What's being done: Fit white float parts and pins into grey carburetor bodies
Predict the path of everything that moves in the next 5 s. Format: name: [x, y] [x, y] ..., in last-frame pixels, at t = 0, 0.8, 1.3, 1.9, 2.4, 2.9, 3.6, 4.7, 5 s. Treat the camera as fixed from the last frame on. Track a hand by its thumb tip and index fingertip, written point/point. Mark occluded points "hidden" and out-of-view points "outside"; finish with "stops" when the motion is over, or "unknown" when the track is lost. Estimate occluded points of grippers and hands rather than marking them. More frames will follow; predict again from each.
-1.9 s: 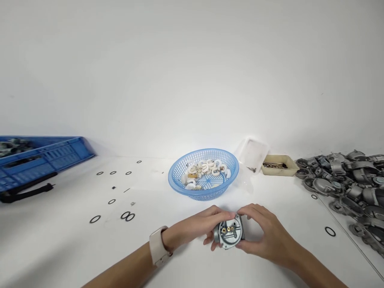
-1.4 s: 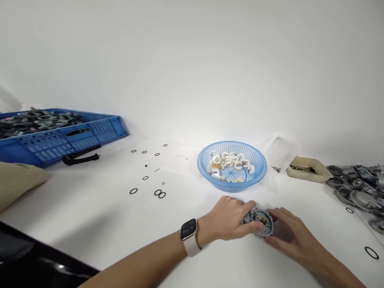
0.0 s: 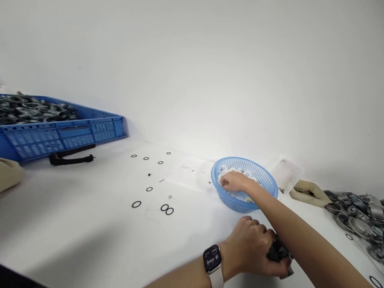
grey carburetor body: [279, 251] [279, 253] [276, 251] [280, 248] [290, 255] [279, 248] [283, 249] [281, 252] [280, 252]
white plastic float: hidden [241, 182] [265, 204] [282, 206] [276, 224] [275, 240] [277, 242] [275, 244] hidden
left hand: [285, 265]/[266, 246] [286, 276]/[272, 241] [284, 271]/[272, 238] [280, 245]/[272, 232] [285, 236]/[280, 228] [288, 253]/[277, 240] [288, 250]/[281, 239] [283, 251]/[281, 240] [285, 254]/[281, 241]
right hand: [220, 190]/[221, 185] [242, 186]/[245, 186] [270, 211]/[274, 214] [285, 216]/[294, 222] [280, 234]/[303, 247] [309, 216]/[303, 217] [311, 210]/[305, 212] [281, 214]/[284, 220] [278, 203]/[277, 208]

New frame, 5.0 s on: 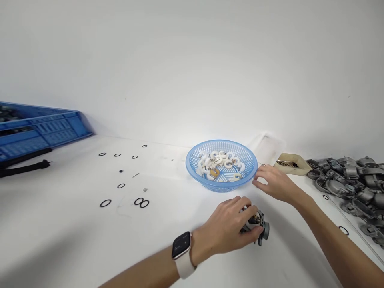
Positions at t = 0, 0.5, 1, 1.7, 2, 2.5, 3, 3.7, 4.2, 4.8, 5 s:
small metal pin: hidden hidden hidden hidden hidden [271, 161] [262, 209] [260, 210] [260, 210] [262, 213] hidden
left hand: [260, 226]/[257, 215] [261, 229]/[255, 216] [263, 231]/[254, 217] [266, 233]/[254, 216] [265, 232]/[254, 216] [266, 232]/[254, 215] [258, 233]/[256, 212] [257, 222]/[257, 215] stops
right hand: [256, 179]/[256, 184] [255, 158]/[251, 159] [268, 158]/[270, 157] [263, 164]/[264, 159] [268, 160]/[270, 156] [272, 161]/[271, 160] [264, 203]/[262, 202] [260, 209]/[260, 210] [258, 208]/[258, 209] [261, 215]/[258, 212] [262, 221]/[258, 212]

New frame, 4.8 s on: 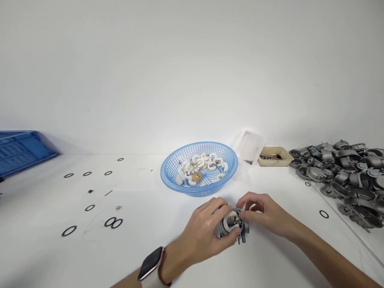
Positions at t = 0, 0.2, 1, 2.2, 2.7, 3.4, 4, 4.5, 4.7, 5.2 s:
right hand: [239, 215]/[237, 212] [240, 221]/[237, 212] [239, 223]/[236, 213] [242, 221]/[236, 219] [243, 221]/[239, 221] [244, 224]/[237, 216] [243, 222]/[237, 219] [243, 221]/[238, 219] [243, 222]/[237, 219] [243, 222]/[240, 222]

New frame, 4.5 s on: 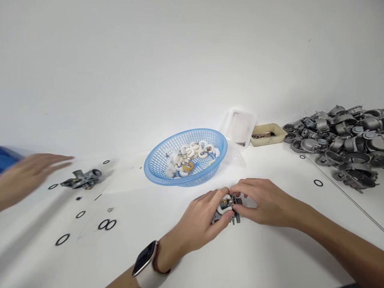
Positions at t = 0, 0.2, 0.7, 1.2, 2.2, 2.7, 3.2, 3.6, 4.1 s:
right hand: [236, 203]/[231, 202] [236, 204]/[230, 202] [236, 205]/[233, 205] [236, 204]/[230, 199] [236, 205]/[234, 204] stops

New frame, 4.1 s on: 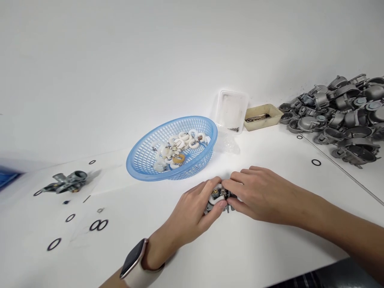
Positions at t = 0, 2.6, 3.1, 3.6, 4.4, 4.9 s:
grey carburetor body: [220, 198] [222, 200] [221, 199] [228, 201] outside hidden
white plastic float: [217, 195] [217, 198] [216, 195] [226, 197] outside hidden
grey carburetor body: [67, 182] [67, 183] [69, 181] [86, 162] [210, 209] [221, 227]
left hand: [222, 197]/[224, 183] [81, 172]/[57, 183] [93, 162]/[78, 166] [112, 175]/[62, 137] [207, 223]/[208, 206] [203, 248]/[211, 258]
right hand: [229, 196]/[231, 195] [220, 215]/[219, 195] [215, 222]/[220, 195] [231, 216]/[227, 196] outside [346, 163]/[337, 133]

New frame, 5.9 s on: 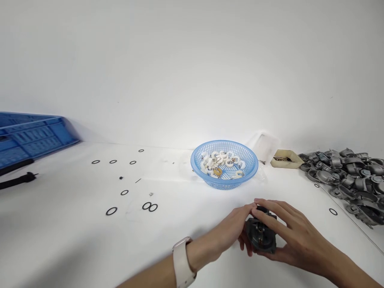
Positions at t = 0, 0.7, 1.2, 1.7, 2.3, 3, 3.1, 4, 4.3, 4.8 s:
grey carburetor body: [261, 232] [259, 214] [259, 215] [261, 213] [260, 215] stops
cream plastic float: hidden hidden hidden hidden [229, 162] [240, 165] [248, 173] [268, 179] [258, 183] [243, 154]
left hand: [256, 201]/[267, 225] [256, 202]/[248, 203] [265, 246]/[254, 200] [258, 235]/[259, 201] [258, 238]/[259, 206] [251, 232]/[260, 204] [250, 231]/[260, 204] [248, 228]/[260, 203] [250, 219]/[257, 199] [254, 228]/[253, 205]
right hand: [260, 239]/[252, 210] [258, 225]/[255, 201] [264, 203]/[266, 177] [237, 165]/[234, 160] [225, 167]/[224, 163] [248, 168]/[240, 166] [254, 181]/[244, 170] [271, 166]/[255, 172] [261, 170]/[249, 176] [247, 145]/[245, 133]

